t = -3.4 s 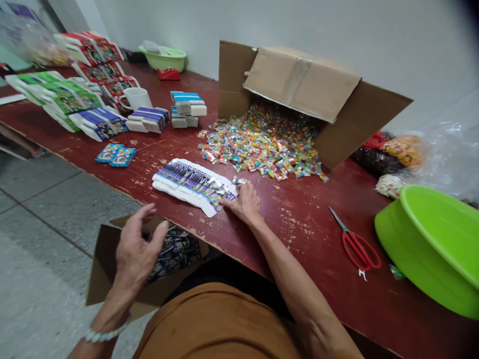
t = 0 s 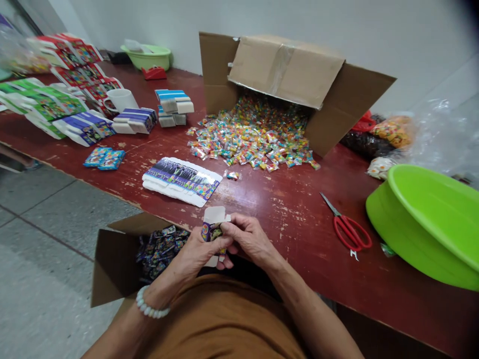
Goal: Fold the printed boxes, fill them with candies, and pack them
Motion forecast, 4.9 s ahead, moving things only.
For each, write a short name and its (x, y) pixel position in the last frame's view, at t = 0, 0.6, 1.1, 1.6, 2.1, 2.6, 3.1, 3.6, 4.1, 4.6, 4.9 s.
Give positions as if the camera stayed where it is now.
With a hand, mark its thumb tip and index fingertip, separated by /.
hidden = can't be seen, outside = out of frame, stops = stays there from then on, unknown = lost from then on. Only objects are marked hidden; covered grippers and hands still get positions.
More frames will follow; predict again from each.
purple printed candy box: (214, 235) (220, 237) (218, 249) (215, 251) (215, 247) (215, 251) (209, 252) (197, 273) (197, 248) (203, 248) (202, 249)
small clear candy packet: (233, 176) (233, 176) (233, 176) (233, 176) (233, 176) (233, 176) (233, 176) (231, 175) (217, 222) (213, 231) hidden
left hand: (234, 235)/(231, 241) (223, 235)/(211, 216) (221, 229)/(211, 228) (213, 220)/(231, 226) (210, 219)/(224, 214) (212, 220)/(232, 225) (208, 218)/(221, 216) (198, 269)/(197, 260) (206, 245)/(207, 236) (202, 221)/(215, 229) (204, 222)/(214, 226)
right hand: (221, 223)/(218, 225) (225, 224)/(228, 213) (222, 227)/(224, 222) (220, 227)/(221, 230) (219, 222)/(223, 228) (220, 227)/(218, 231) (215, 236)/(207, 234) (234, 174)/(236, 173) (223, 215)/(220, 215) (217, 219)/(216, 223) (209, 225)/(213, 218)

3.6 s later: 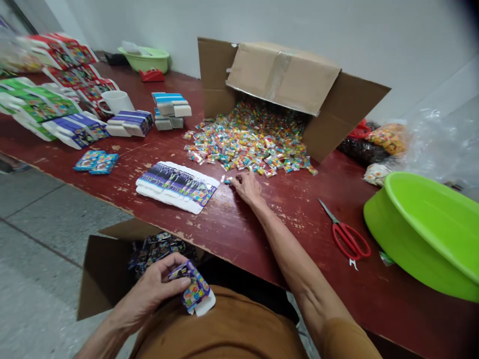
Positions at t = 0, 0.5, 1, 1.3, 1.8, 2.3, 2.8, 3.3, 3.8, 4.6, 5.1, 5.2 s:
purple printed candy box: (192, 286) (192, 259) (199, 260) (198, 261) (195, 265) (197, 261) (153, 257) hidden hidden hidden hidden hidden
purple printed candy box: hidden hidden hidden hidden hidden hidden (204, 199) (206, 197) (208, 260) (208, 248) (213, 250) (213, 255)
small clear candy packet: (229, 181) (213, 233) (209, 245) hidden hidden hidden hidden hidden hidden hidden hidden hidden
left hand: (193, 282)/(193, 271) (202, 257)/(203, 245) (199, 232)/(212, 239) (200, 233)/(211, 235) (197, 227)/(216, 227) (193, 224)/(216, 222) (149, 231)/(159, 219) (148, 226)/(136, 212) (210, 259)/(231, 253) (223, 247)/(219, 244) (216, 246)/(205, 225) (215, 243)/(210, 231)
right hand: (232, 180)/(235, 179) (220, 224)/(217, 224) (214, 228)/(213, 233) (206, 236)/(210, 227) (204, 245)/(200, 247) (202, 240)/(210, 245) (203, 209)/(206, 198) (214, 186)/(222, 184) (215, 222)/(218, 220) (214, 231)/(216, 227) (218, 230)/(220, 225) (217, 232)/(218, 231)

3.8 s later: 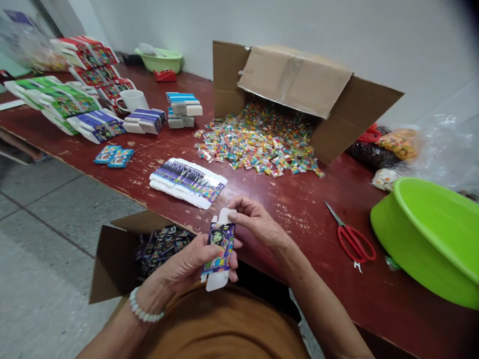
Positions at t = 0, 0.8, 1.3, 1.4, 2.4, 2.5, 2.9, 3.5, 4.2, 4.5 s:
purple printed candy box: (219, 249) (218, 239) (222, 241) (223, 246) (218, 247) (217, 247) (221, 257) (196, 264) (211, 254) (215, 258)
small clear candy packet: hidden hidden hidden hidden hidden hidden hidden (257, 203) (222, 239) hidden
left hand: (222, 248)/(239, 245) (232, 239)/(228, 237) (226, 238)/(215, 218) (225, 234)/(219, 224) (216, 222)/(231, 220) (217, 223)/(228, 217) (225, 240)/(225, 236) (204, 259)/(206, 247) (215, 226)/(227, 240) (223, 238)/(227, 242)
right hand: (227, 214)/(229, 213) (224, 223)/(226, 220) (228, 223)/(229, 219) (227, 224)/(227, 224) (224, 221)/(223, 224) (224, 226)/(226, 231) (257, 182)/(257, 174) (262, 196)/(260, 190) (231, 230)/(230, 217) (221, 243)/(223, 237)

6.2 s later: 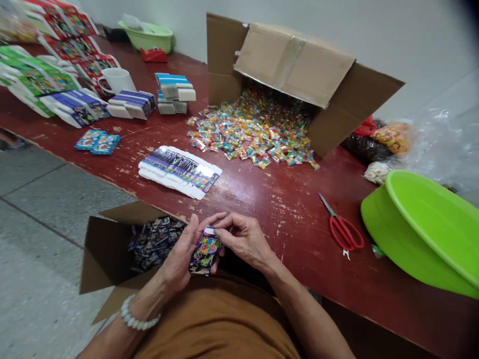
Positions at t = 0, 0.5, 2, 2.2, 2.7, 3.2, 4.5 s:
purple printed candy box: hidden hidden (205, 185) (216, 200) (209, 233) (214, 224) (207, 238)
left hand: (200, 213)/(225, 216) (205, 216)/(220, 211) (155, 207)/(147, 193) (182, 201)/(180, 187) (223, 237)/(226, 237) (220, 225)/(204, 201) (208, 208)/(224, 223)
right hand: (214, 232)/(216, 236) (204, 242)/(206, 233) (211, 175)/(221, 171) (226, 178)/(230, 179) (224, 211)/(225, 197) (221, 209)/(228, 200) (212, 215)/(213, 216)

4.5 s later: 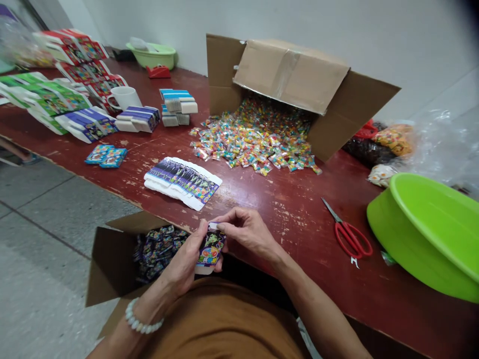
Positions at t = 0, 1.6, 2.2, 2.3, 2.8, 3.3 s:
purple printed candy box: (211, 248) (172, 284) (194, 253) (192, 253) (191, 259) (193, 257)
left hand: (211, 218)/(228, 233) (179, 279)/(185, 270) (204, 236)/(210, 234) (196, 223)/(208, 233) (193, 220)/(211, 235) (195, 223)/(215, 219)
right hand: (216, 226)/(216, 226) (262, 173)/(264, 173) (203, 228)/(200, 229) (204, 227)/(200, 224) (200, 235)/(197, 238) (196, 235)/(204, 237)

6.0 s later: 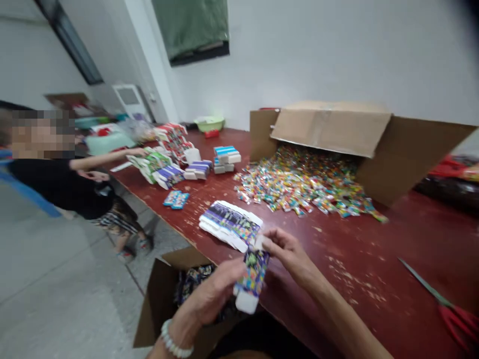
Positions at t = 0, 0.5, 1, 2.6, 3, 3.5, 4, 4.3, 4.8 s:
purple printed candy box: (253, 273) (252, 291) (251, 277) (243, 307) (252, 300) (248, 297) (258, 294) (272, 342) (237, 318)
left hand: (246, 266)/(254, 264) (274, 304)/(267, 310) (264, 282)/(253, 267) (235, 263)/(260, 270) (242, 262)/(257, 253) (251, 266)/(261, 257) unknown
right hand: (260, 239)/(259, 239) (260, 263)/(258, 244) (258, 261)/(260, 264) unknown

